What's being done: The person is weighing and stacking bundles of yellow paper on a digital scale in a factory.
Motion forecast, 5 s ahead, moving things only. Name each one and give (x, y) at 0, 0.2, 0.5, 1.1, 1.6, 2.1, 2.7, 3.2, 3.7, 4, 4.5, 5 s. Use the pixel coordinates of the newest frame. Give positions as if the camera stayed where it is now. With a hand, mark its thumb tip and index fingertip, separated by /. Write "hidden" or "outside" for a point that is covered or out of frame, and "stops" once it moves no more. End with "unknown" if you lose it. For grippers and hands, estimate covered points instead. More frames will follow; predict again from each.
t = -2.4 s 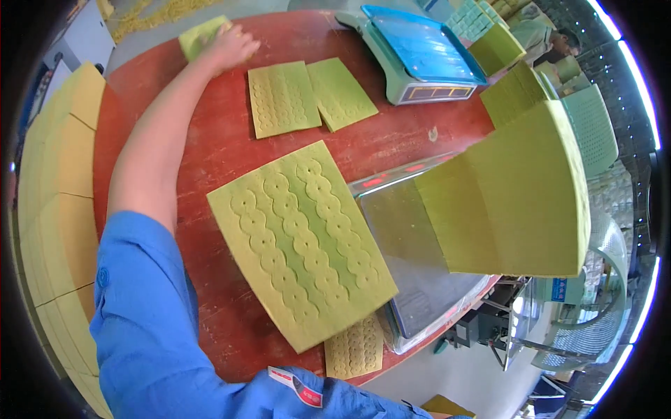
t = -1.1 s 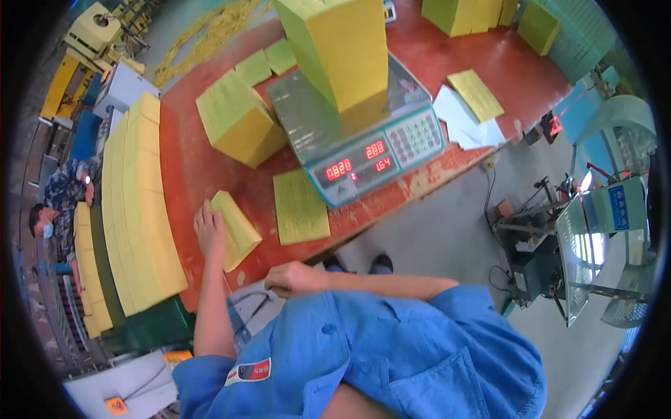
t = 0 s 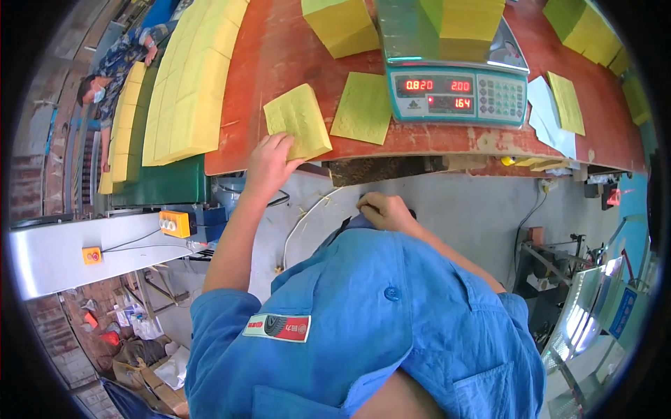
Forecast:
small yellow paper bundle: (298, 124) (297, 122) (295, 129) (307, 100) stops
thin embossed yellow paper bundle: hidden hidden (292, 115) (267, 119) outside outside outside outside outside outside outside hidden
left hand: (298, 161)/(291, 138) (295, 158)/(291, 139) (285, 158)/(284, 139) (240, 144)/(253, 132) outside outside outside outside outside outside (337, 82)/(352, 74) (288, 172)/(304, 169)
right hand: (364, 208)/(361, 205) (355, 199)/(352, 196) (327, 137)/(327, 136) (296, 131)/(296, 109) unknown

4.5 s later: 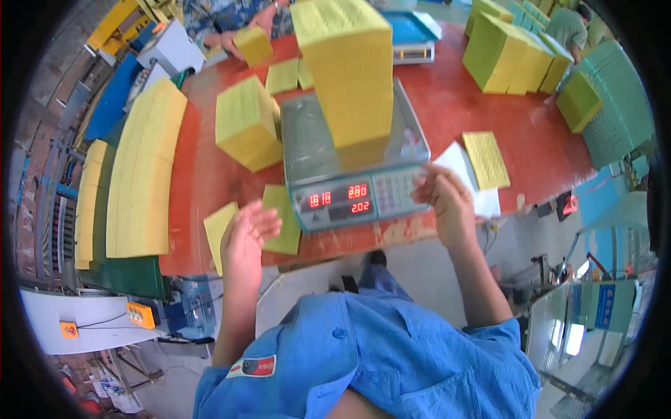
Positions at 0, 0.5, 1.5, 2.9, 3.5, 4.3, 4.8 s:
few yellow paper sheets: hidden hidden (221, 234) outside (297, 204) (227, 237) hidden
left hand: (240, 218)/(255, 203) (220, 287)/(233, 283) (237, 264)/(230, 254) (340, 25)/(340, 19) (267, 227)/(257, 213) (215, 246)/(211, 239) (211, 247)/(210, 241)
right hand: (435, 176)/(422, 165) (362, 279)/(352, 273) (345, 286)/(336, 283) (394, 209)/(378, 212) (326, 210)/(309, 186) (246, 236)/(244, 218) (247, 239)/(244, 223)

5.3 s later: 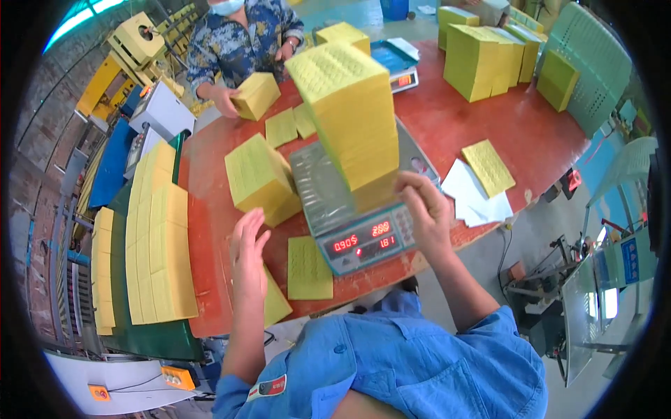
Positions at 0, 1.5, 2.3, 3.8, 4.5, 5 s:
small yellow paper bundle: (274, 301) (274, 301) (274, 301) (274, 301) (274, 301) (259, 293)
tall yellow paper stack: (351, 115) (378, 165) (538, 104) (547, 83) stops
left hand: (242, 227)/(250, 212) (328, 128)/(350, 136) (538, 84)/(525, 87) (560, 110)/(565, 88) (264, 329)/(255, 331) (261, 317)/(260, 321)
right hand: (402, 193)/(393, 181) (422, 202)/(400, 205) (555, 126)/(546, 126) (545, 126)/(545, 128) (387, 308)/(379, 307) (329, 330)/(325, 327)

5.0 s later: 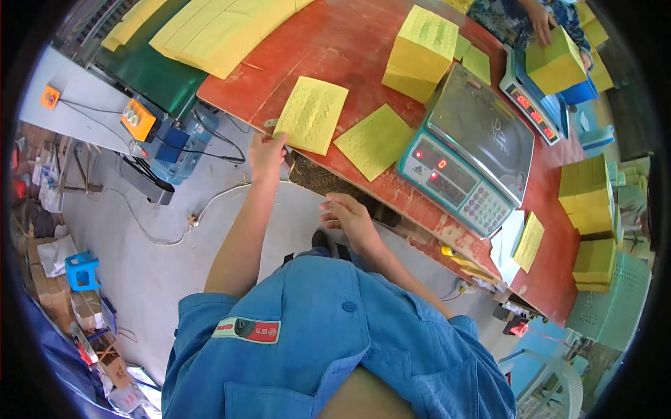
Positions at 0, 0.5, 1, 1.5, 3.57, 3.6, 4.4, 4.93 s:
small yellow paper bundle: (311, 114) (301, 157) (300, 111) (354, 134) (537, 258) stops
thick yellow paper block: (229, 47) (229, 47) (229, 47) (229, 47) (229, 47) (229, 47) (272, 91) (290, 133)
left hand: (284, 134)/(275, 137) (278, 188)/(279, 179) (283, 126)/(283, 105) (317, 153)/(318, 125) (201, 51)/(202, 46) (201, 48)/(201, 43) (258, 98)/(260, 74) (270, 120)/(280, 100)
right hand: (331, 204)/(326, 198) (321, 183)/(317, 178) (320, 130)/(322, 112) (372, 170)/(381, 149) (312, 157)/(305, 150) (301, 150)/(294, 144) (302, 96)/(308, 82) (282, 184)/(276, 159)

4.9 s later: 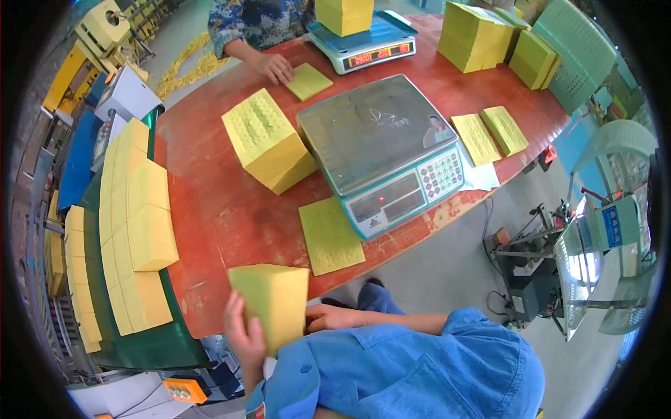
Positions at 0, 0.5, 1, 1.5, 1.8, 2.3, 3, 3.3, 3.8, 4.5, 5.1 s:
thick yellow paper block: (273, 304) (340, 141) (377, 114) (386, 122) (377, 119) (381, 114) stops
thick yellow paper block: (153, 238) (153, 238) (153, 238) (153, 238) (153, 238) (145, 234) (195, 226) (245, 256) (240, 298) (253, 308) (372, 56)
left hand: (254, 317)/(241, 298) (315, 168)/(315, 151) (364, 170)/(394, 162) (404, 148)/(393, 121) (377, 164)/(359, 138) (152, 257)/(135, 260) (186, 253)/(162, 239) (228, 290)/(209, 254) (241, 330)/(247, 320) (232, 340)/(240, 318) (342, 42)/(353, 63)
right hand: (310, 332)/(287, 322) (390, 168)/(387, 136) (390, 106)/(374, 91) (344, 97)/(332, 90) (338, 83)/(319, 63) (142, 234)/(133, 230) (169, 216)/(171, 213) (224, 243)/(235, 229) (246, 297)/(259, 281) (284, 299)/(283, 282) (409, 56)/(391, 63)

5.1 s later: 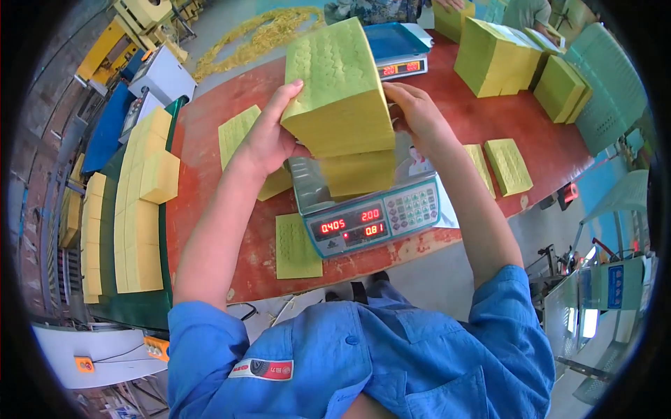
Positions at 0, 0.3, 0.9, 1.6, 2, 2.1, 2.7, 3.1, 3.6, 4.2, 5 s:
small yellow paper bundle: (508, 167) (508, 167) (508, 167) (508, 167) (508, 167) (508, 167) (508, 167) (508, 167) (508, 167) (527, 211) (325, 31)
thick yellow paper block: (338, 89) (343, 95) (343, 108) (345, 83) (346, 93) stops
left hand: (296, 80)/(324, 94) (306, 88)/(322, 96) (297, 93)/(313, 100) (312, 103)/(326, 101) (306, 233)/(317, 215) (321, 250)/(329, 234) (317, 271)/(319, 252) (344, 263)/(345, 246) (468, 209)/(468, 204) (511, 218)/(510, 209) (295, 38)/(297, 50)
right hand: (386, 86)/(372, 91) (386, 99)/(373, 101) (393, 110)/(382, 106) (383, 94)/(363, 96) (418, 202)/(406, 186) (414, 235)/(402, 217) (428, 266)/(417, 254) (457, 242)/(446, 237) (513, 191)/(513, 183) (532, 226)/(526, 220) (364, 25)/(360, 23)

